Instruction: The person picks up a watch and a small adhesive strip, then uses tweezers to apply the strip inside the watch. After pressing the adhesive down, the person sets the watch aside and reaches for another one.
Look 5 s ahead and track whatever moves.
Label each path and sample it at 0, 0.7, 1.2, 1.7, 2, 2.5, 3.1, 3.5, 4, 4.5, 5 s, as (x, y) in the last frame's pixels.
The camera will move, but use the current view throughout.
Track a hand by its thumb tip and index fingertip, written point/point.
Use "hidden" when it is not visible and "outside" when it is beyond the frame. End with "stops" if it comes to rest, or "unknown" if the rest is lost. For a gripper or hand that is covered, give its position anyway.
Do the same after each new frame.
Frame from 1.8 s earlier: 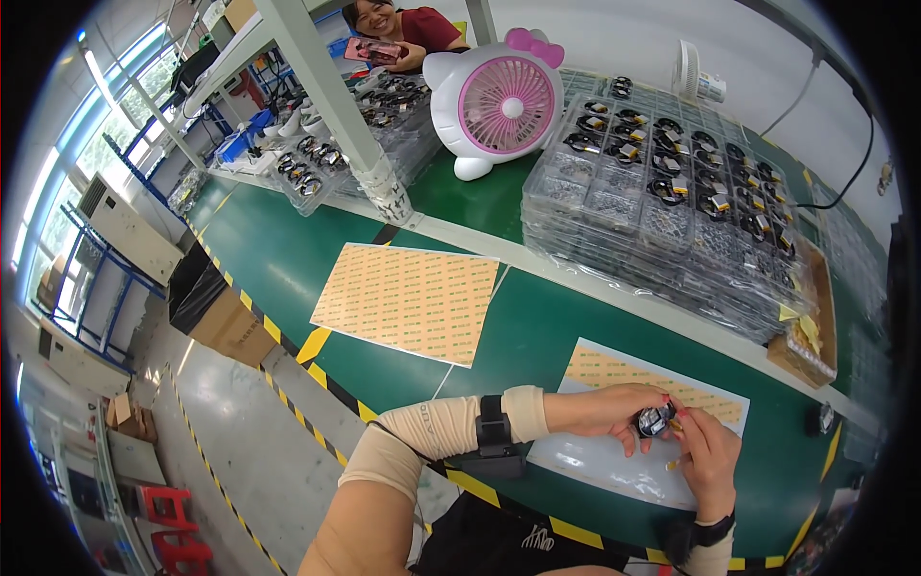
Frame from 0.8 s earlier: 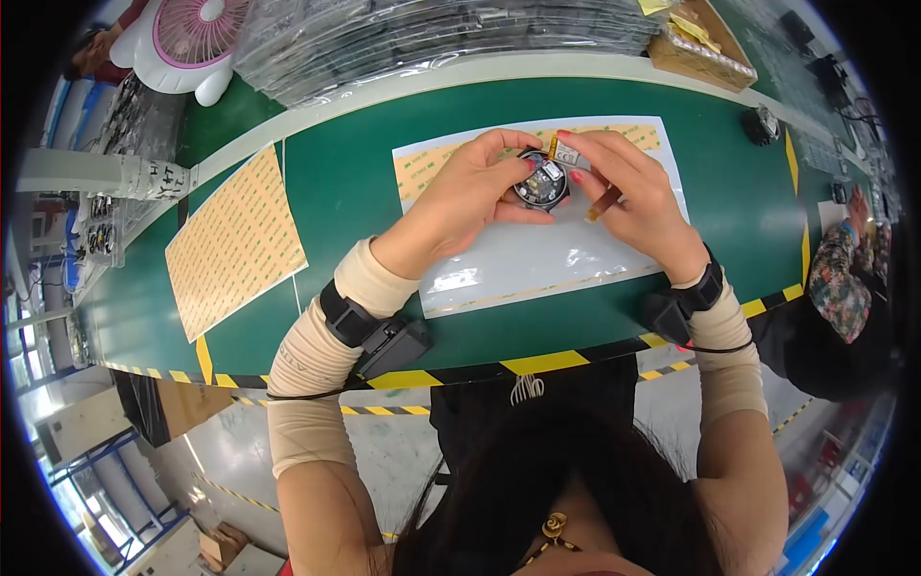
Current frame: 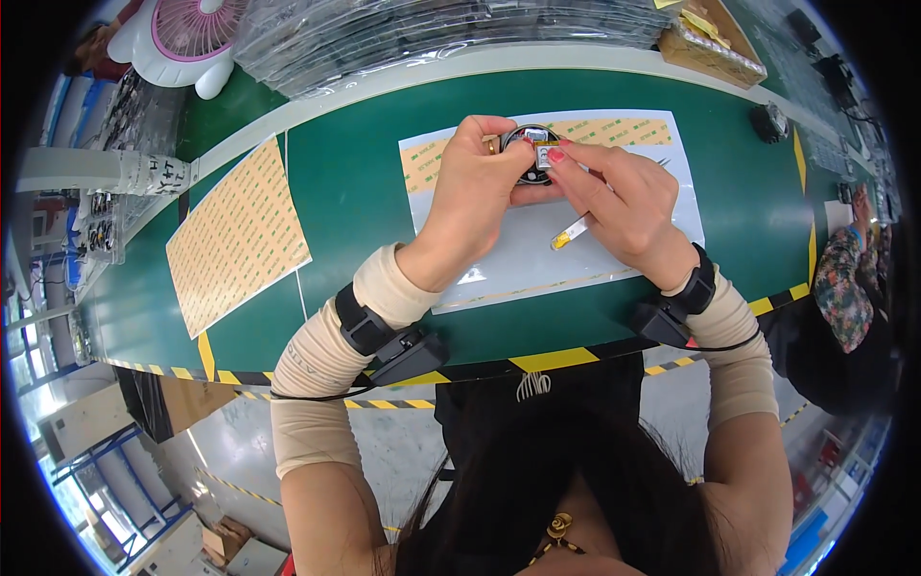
round black watch case with battery: (531, 154) (548, 147) (569, 175) (569, 164) (575, 173) (520, 128) (558, 148) (556, 151) (562, 155) (567, 162) (561, 171)
metal tweezers with yellow end: (584, 223) (606, 201) (626, 164) (617, 146) (615, 135) (611, 117) (589, 155) (586, 149) (614, 123) (591, 142) (580, 148)
left hand: (530, 138)/(520, 127) (542, 157)/(535, 123) (556, 173)/(570, 154) (540, 130)/(579, 138) (546, 145)/(583, 150) (518, 124)/(528, 109) (544, 142)/(560, 114) (547, 150)/(562, 120) (544, 146)/(570, 126) (553, 150)/(582, 139) (536, 139)/(572, 148)
right hand: (570, 178)/(563, 159) (578, 169)/(572, 147) (574, 182)/(570, 164) (578, 171)/(570, 165) (572, 180)/(565, 167) (607, 130)/(595, 115) (578, 162)/(588, 140) (572, 164)/(584, 144) (577, 153)/(582, 140) (566, 170)/(563, 146) (560, 177)/(558, 161)

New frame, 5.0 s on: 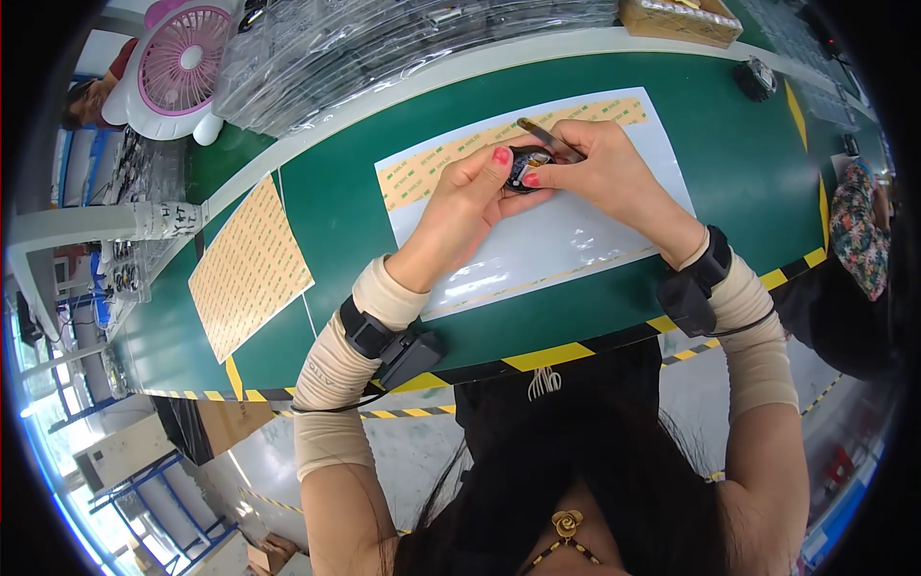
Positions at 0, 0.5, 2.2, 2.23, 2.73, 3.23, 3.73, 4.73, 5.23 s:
round black watch case with battery: (527, 168) (517, 149) (759, 75) stops
round black watch case with battery: hidden hidden (513, 97) (508, 124) (497, 156) (467, 147) (463, 137) (488, 154) (500, 171)
metal tweezers with yellow end: (551, 141) hidden (538, 55) (531, 84) (655, 69) (596, 128) (585, 142) (588, 152) (584, 169)
left hand: (497, 141)/(540, 143) (476, 125)/(522, 131) (477, 118)/(526, 107) (475, 116)/(528, 105) (488, 152)/(521, 133) (462, 128)/(475, 116) (438, 123)/(467, 113) (487, 154)/(506, 132) (484, 146)/(518, 142)
right hand: (534, 174)/(532, 158) (528, 175)/(532, 145) (526, 55)/(529, 34) (520, 105)/(520, 83) (598, 90)/(593, 91) (582, 114)/(570, 123) (567, 135)/(549, 139) (574, 150)/(556, 135) (563, 170)/(546, 158)

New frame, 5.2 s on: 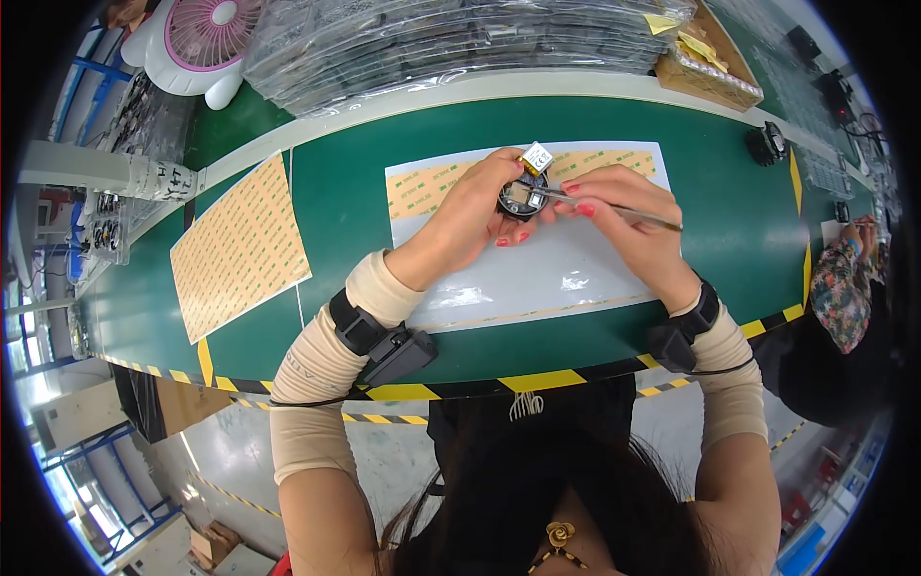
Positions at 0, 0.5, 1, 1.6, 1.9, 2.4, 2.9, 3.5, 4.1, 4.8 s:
round black watch case with battery: (522, 194) (518, 192) (527, 196) (534, 197) (533, 180) (519, 173) (527, 166) (535, 189) (549, 213) (788, 140)
metal tweezers with yellow end: (607, 207) (708, 100) (660, 146) (582, 217) (584, 221) (565, 238) hidden hidden (558, 243) hidden
small tan adhesive strip: (518, 194) (658, 55) hidden hidden hidden hidden hidden hidden hidden hidden
left hand: (513, 167)/(544, 169) (511, 159)/(543, 172) (517, 157)/(546, 172) (525, 166)/(544, 162) (523, 157)/(537, 149) (516, 159)/(515, 141) (527, 172)/(523, 139) (532, 188)/(539, 159) (529, 220)/(545, 196) (523, 159)/(551, 158)
right hand: (587, 205)/(573, 190) (729, 101)/(713, 78) (619, 141)/(595, 104) (579, 189)/(562, 162) (578, 185)/(568, 164) (551, 195)/(548, 183) (551, 185)/(550, 165) (546, 191)/(551, 175) (559, 215)/(556, 196) (777, 139)/(792, 140)

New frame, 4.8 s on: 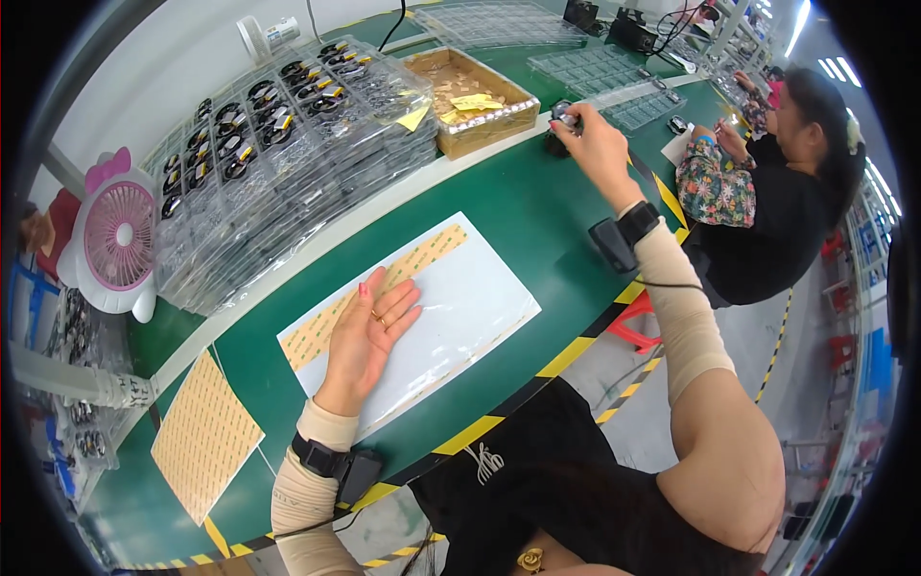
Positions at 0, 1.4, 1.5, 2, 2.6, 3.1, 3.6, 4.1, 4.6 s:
round black watch case with battery: hidden hidden hidden hidden (177, 199) (357, 312) (356, 306) (355, 314) (363, 321)
metal tweezers with yellow end: hidden (401, 256) (402, 259) (401, 265) (403, 257) (432, 227) (410, 259) (420, 272) (416, 297)
small tan adhesive strip: hidden hidden hidden hidden (360, 303) (385, 243) (358, 298) (358, 312) (358, 328)
left hand: (361, 284)/(387, 271) (378, 355)/(355, 323) (372, 352)/(353, 322) (167, 213)/(166, 211) (169, 199)/(155, 202) (348, 304)/(365, 289) (336, 297)/(360, 284) (356, 316)/(359, 292) (346, 307)/(369, 295)
right hand: (556, 126)/(570, 115) (388, 250)/(380, 257) (389, 247)/(381, 256) (399, 241)/(391, 251) (394, 241)/(385, 252) (438, 214)/(426, 217) (408, 248)/(395, 251) (410, 280)/(397, 273) (406, 307)/(393, 301)

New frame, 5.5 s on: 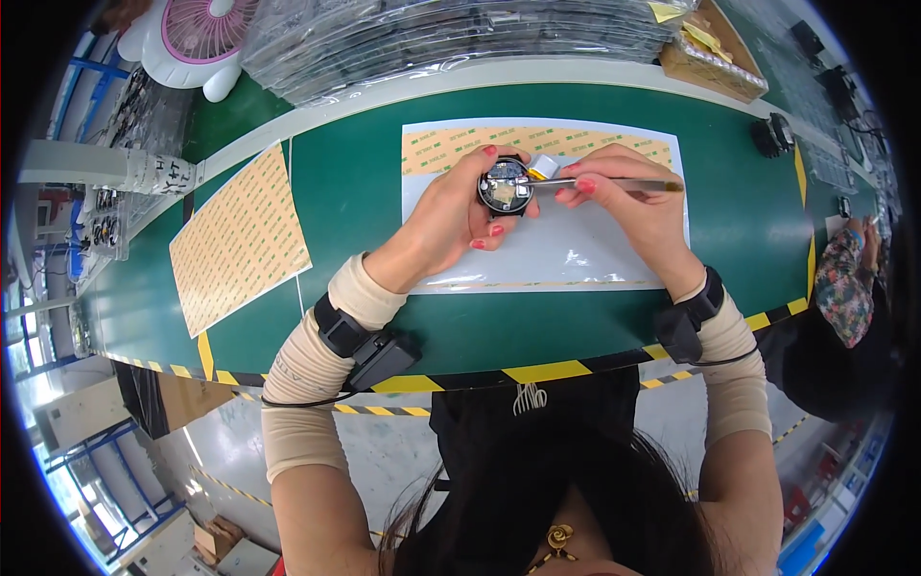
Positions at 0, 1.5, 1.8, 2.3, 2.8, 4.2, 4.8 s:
round black watch case with battery: (505, 186) (508, 181) (507, 182) (539, 188) (518, 179) (641, 134) (736, 165)
metal tweezers with yellow end: (607, 183) (662, 140) (753, 63) (581, 189) (561, 236) hidden (745, 153)
small tan adhesive strip: (502, 193) (561, 115) hidden hidden hidden hidden hidden
left hand: (490, 150)/(530, 164) (491, 144)/(531, 157) (493, 145)/(538, 155) (511, 171)/(537, 155) (506, 166)/(519, 153) (538, 117)/(548, 97) outside
right hand: (583, 187)/(569, 176) (654, 124)/(633, 104) (751, 44)/(743, 35) (564, 181)/(540, 152) (549, 190)/(551, 176) (654, 144)/(654, 127) (768, 116)/(720, 125)

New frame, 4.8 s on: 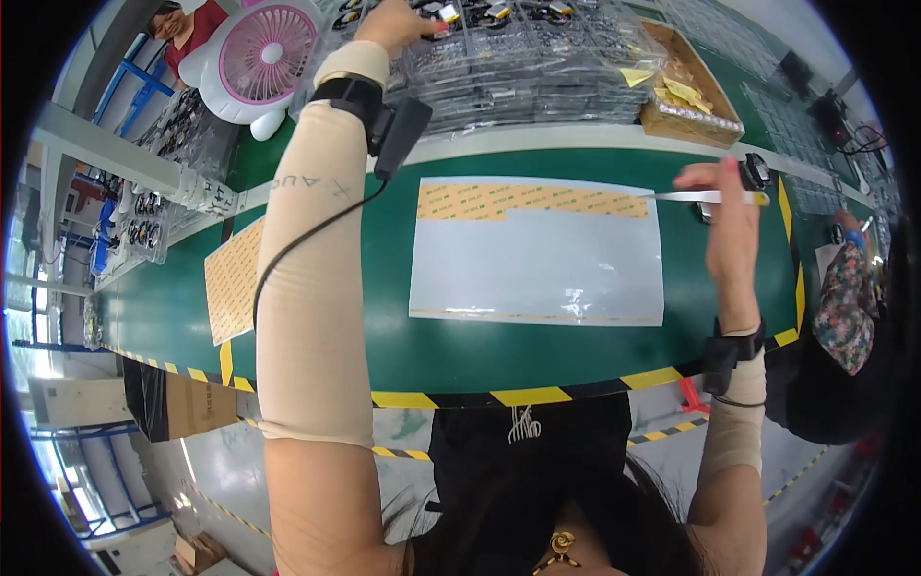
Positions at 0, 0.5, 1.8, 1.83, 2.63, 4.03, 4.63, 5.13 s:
round black watch case with battery: (433, 17) (468, 183) (493, 207) (493, 207) (506, 227) (512, 230) (524, 246) (520, 230)
metal tweezers with yellow end: (708, 196) (568, 211) (582, 231) (580, 233) (580, 221) (742, 147) (580, 240) (567, 267)
left hand: (431, 21)/(402, 31) (467, 172)/(481, 181) (499, 206)/(512, 191) (498, 206)/(513, 192) (495, 202)/(531, 211) (499, 207)/(535, 209) (528, 229)/(539, 224) (523, 215)/(523, 204)
right hand: (725, 158)/(687, 175) (556, 206)/(544, 203) (565, 231)/(555, 216) (563, 234)/(554, 217) (571, 220)/(556, 212) (730, 120)/(724, 103) (560, 239)/(539, 216) (554, 235)/(546, 220)

